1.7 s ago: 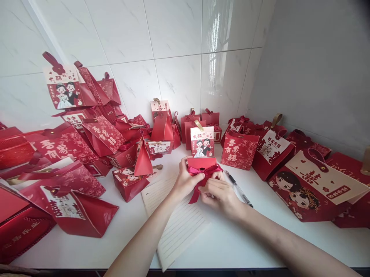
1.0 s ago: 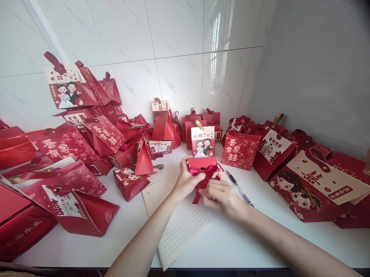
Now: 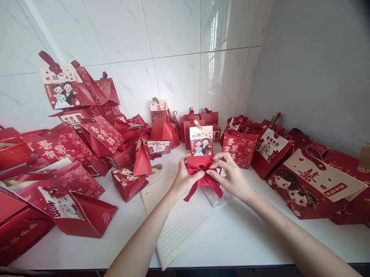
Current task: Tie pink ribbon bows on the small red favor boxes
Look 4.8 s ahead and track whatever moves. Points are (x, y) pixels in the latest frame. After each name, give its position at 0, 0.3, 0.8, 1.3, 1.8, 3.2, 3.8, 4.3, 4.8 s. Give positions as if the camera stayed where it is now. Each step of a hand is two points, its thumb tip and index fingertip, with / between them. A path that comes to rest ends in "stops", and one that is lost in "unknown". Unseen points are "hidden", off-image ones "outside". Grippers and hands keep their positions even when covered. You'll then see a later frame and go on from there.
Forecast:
left hand: (203, 171)/(191, 156) (204, 170)/(191, 154) (195, 165)/(193, 168) (194, 162)/(190, 169) (192, 161)/(193, 162) (191, 163)/(190, 161) (201, 167)/(185, 151) (207, 172)/(195, 157) (199, 167)/(188, 156)
right hand: (209, 170)/(210, 171) (211, 164)/(216, 170) (211, 162)/(216, 170) (213, 159)/(219, 169) (214, 159)/(221, 168) (208, 176)/(204, 177) (202, 183)/(201, 186) (202, 188)/(202, 190) (210, 166)/(216, 171)

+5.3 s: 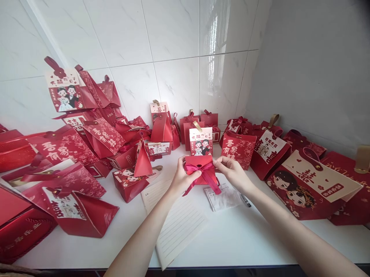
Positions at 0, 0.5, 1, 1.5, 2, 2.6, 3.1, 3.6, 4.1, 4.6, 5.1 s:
left hand: (200, 170)/(191, 158) (195, 175)/(191, 154) (194, 180)/(194, 153) (188, 169)/(193, 156) (200, 171)/(189, 159) (195, 167)/(184, 158) (195, 167)/(185, 158) (196, 168)/(185, 158) stops
right hand: (213, 161)/(216, 168) (214, 160)/(215, 166) (216, 158)/(218, 165) (215, 159)/(217, 166) (212, 161)/(214, 168) (205, 182)/(214, 187) (209, 184)/(219, 187) (211, 185)/(221, 187) (216, 189)/(225, 191) (212, 167)/(221, 178) (212, 163)/(217, 169)

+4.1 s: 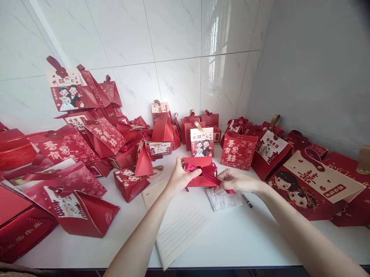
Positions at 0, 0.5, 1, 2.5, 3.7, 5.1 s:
left hand: (200, 169)/(189, 160) (201, 169)/(190, 161) (200, 167)/(188, 159) (190, 163)/(189, 169) (191, 164)/(189, 169) (188, 163)/(189, 169)
right hand: (218, 189)/(227, 191) (214, 167)/(223, 178) (214, 163)/(218, 169) (215, 160)/(218, 166) stops

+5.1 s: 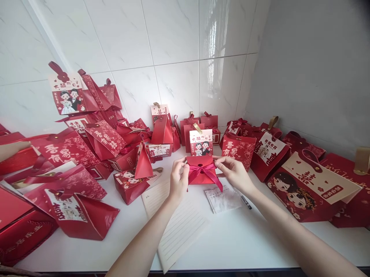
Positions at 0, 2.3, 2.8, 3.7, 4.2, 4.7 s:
right hand: (215, 161)/(215, 167) (196, 182)/(204, 184) (194, 195)/(204, 196) (194, 207)/(205, 206) (212, 166)/(219, 175) (209, 170)/(211, 174)

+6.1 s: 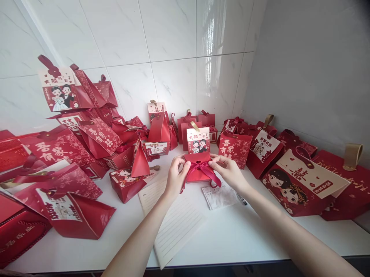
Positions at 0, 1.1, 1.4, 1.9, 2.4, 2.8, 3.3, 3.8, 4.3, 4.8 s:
small red favor box with pink ribbon bow: (198, 167) (199, 168) (199, 170) (196, 170) (197, 169) (198, 170) (199, 170) (190, 166) stops
left hand: (188, 162)/(186, 167) (188, 162)/(186, 168) (189, 162)/(186, 170) (187, 161)/(183, 162) (199, 171)/(188, 157) (201, 173)/(192, 158) (202, 173)/(192, 162) (193, 166)/(184, 159) stops
right hand: (207, 162)/(212, 167) (210, 159)/(213, 165) (207, 172)/(206, 166) (201, 185)/(192, 184) (199, 191)/(196, 194) (198, 194)/(193, 196) (196, 196)/(193, 199) (201, 187)/(201, 182) (201, 177)/(209, 187) (208, 181)/(215, 190)

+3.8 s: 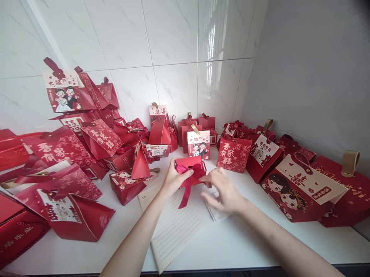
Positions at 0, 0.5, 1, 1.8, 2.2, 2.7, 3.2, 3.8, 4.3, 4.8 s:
small red favor box with pink ribbon bow: (190, 169) (189, 170) (191, 171) (194, 174) (186, 211) (183, 239) (181, 241) (175, 240) (178, 239) (170, 244)
left hand: (193, 169)/(184, 162) (192, 169)/(183, 161) (192, 169)/(184, 162) (195, 172)/(187, 162) (185, 206)/(176, 186) (172, 212)/(164, 202) (161, 209)/(159, 225) (157, 211)/(157, 226) (161, 218)/(159, 228) (150, 221)/(152, 231)
right hand: (201, 191)/(201, 186) (201, 180)/(209, 191) (208, 184)/(215, 194) (202, 165)/(206, 172) (193, 196)/(204, 205) (189, 221)/(202, 223) (190, 223)/(201, 228) (190, 220)/(202, 227) unknown

